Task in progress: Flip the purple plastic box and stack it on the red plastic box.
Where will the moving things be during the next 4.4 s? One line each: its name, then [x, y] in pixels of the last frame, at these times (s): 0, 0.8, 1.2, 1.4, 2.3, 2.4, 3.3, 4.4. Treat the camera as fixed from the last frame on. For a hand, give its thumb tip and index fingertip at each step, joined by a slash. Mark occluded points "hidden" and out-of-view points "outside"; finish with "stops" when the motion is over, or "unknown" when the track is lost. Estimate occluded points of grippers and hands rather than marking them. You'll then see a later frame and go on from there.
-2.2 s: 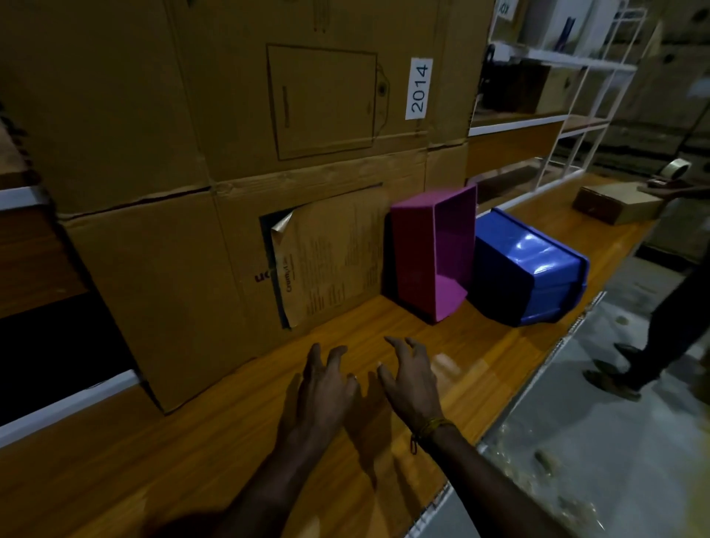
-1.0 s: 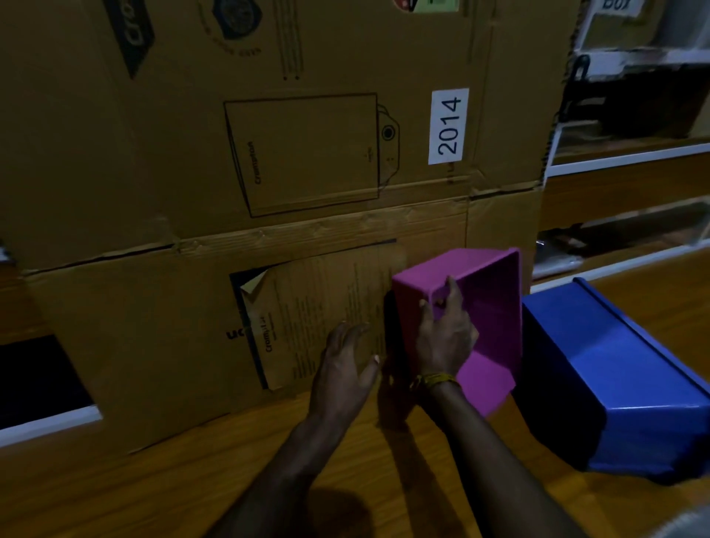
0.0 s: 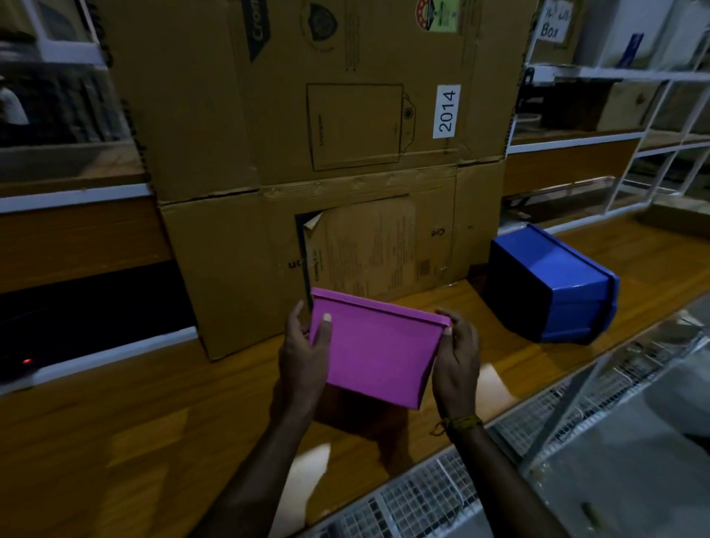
purple plastic box: [375, 347] [285, 528] outside outside outside outside outside [39, 489]
left hand: [327, 316]/[301, 301] [171, 507]/[146, 494] outside outside outside outside outside/[59, 537] outside
right hand: [448, 325]/[438, 311] [368, 421]/[353, 415] [331, 478]/[319, 458] [286, 518]/[280, 480] outside/[100, 530] outside/[97, 520] [120, 529]/[128, 491] [166, 449]/[163, 440]

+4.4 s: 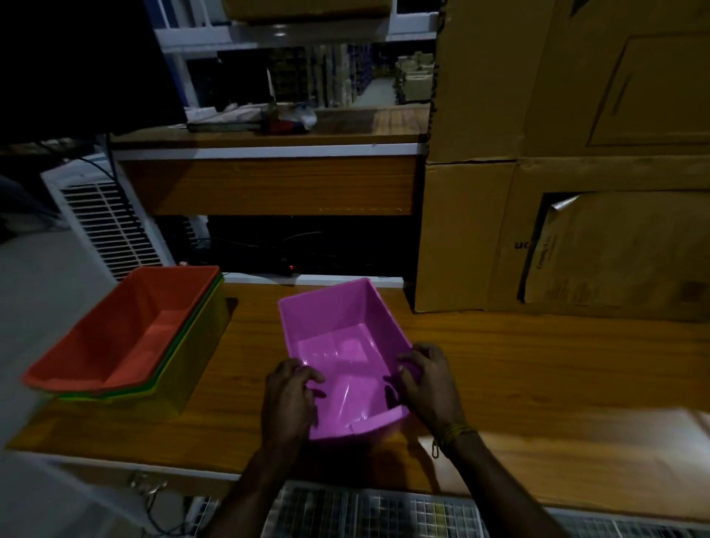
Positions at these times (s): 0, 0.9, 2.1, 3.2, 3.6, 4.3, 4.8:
purple plastic box: [344, 357] [359, 356] [284, 342] [36, 292] [67, 314] [72, 317] [98, 322]
left hand: [300, 397]/[320, 387] [306, 320]/[305, 310] [263, 341]/[268, 334] [16, 271]/[22, 271] [45, 307]/[51, 308] [134, 325]/[139, 314] [302, 341]/[305, 321]
right hand: [403, 369]/[400, 361] [392, 298]/[389, 302] [328, 345]/[332, 340] [72, 289]/[96, 285] [100, 327]/[123, 320] [156, 335]/[170, 323] [329, 344]/[335, 324]

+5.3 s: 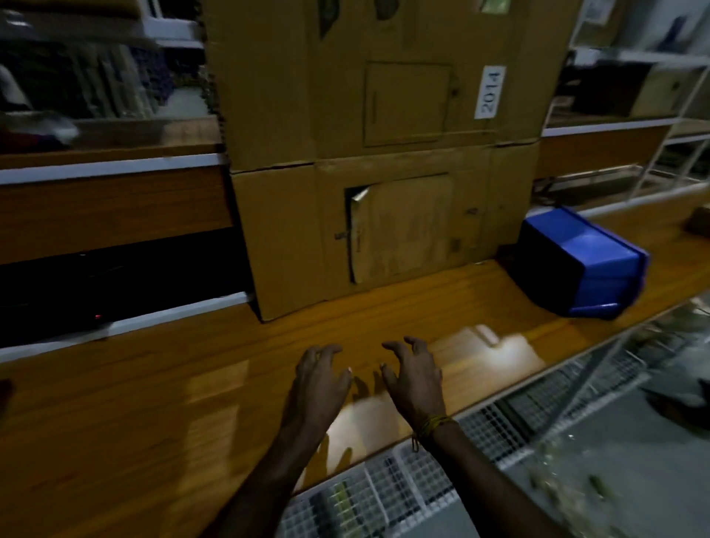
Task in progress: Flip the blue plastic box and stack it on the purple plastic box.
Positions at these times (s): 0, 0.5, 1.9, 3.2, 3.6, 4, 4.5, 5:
blue plastic box: [580, 263] [580, 263] [597, 242] [509, 289] [495, 301] [477, 343] [413, 374] [314, 399]
left hand: [354, 364]/[345, 342] [477, 348]/[470, 327] [585, 253]/[576, 240] [471, 271]/[470, 269] [483, 270]/[481, 269] [420, 292]/[393, 283] [353, 337]/[331, 317] [226, 374]/[216, 366]
right hand: [392, 361]/[395, 341] [507, 357]/[512, 342] [595, 247]/[610, 236] [513, 273]/[512, 269] [489, 285]/[490, 283] [509, 304]/[490, 300] [457, 308]/[435, 308] [362, 343]/[349, 340]

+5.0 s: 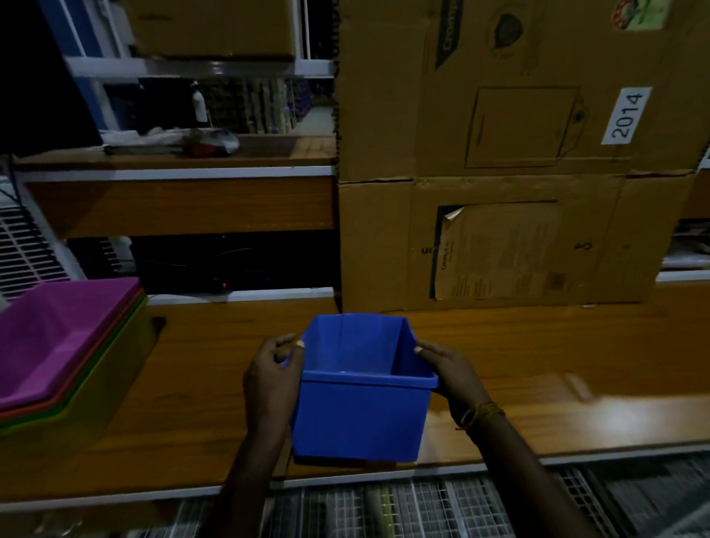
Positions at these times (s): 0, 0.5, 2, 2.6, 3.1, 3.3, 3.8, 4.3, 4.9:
blue plastic box: [363, 385] [326, 379] [323, 353] [339, 356] [332, 357] [322, 358] [296, 362] [278, 358] [262, 352]
left hand: [298, 343]/[292, 335] [265, 381]/[275, 367] [285, 385]/[288, 378] [335, 388]/[340, 380] [336, 379]/[342, 372] [309, 377]/[313, 369] [258, 366]/[257, 354] [232, 312]/[237, 319] [219, 305]/[224, 306]
right hand: [417, 350]/[407, 345] [369, 368]/[376, 351] [377, 381]/[378, 380] [365, 377]/[382, 361] [368, 376]/[379, 344] [364, 370]/[366, 336] [340, 365]/[336, 347] [329, 315]/[334, 315] [313, 321]/[318, 323]

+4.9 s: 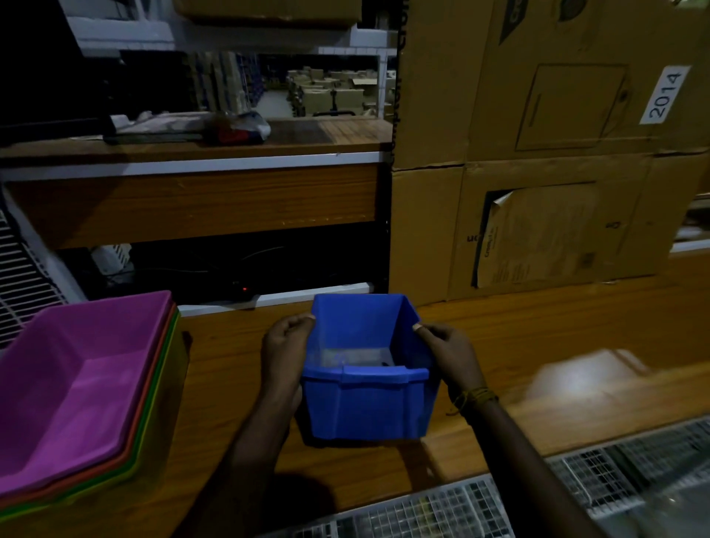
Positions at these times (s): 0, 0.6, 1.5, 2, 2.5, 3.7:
blue plastic box: [365, 366] [354, 370] [375, 373] [355, 370] [215, 305] [21, 372]
left hand: [310, 318]/[313, 318] [326, 372]/[323, 362] [340, 377]/[331, 368] [329, 374]/[326, 370] [155, 299]/[159, 297] outside
right hand: [414, 325]/[412, 327] [396, 372]/[403, 359] [416, 373]/[421, 356] [384, 361]/[386, 351] [253, 301]/[270, 288] [51, 366]/[88, 345]

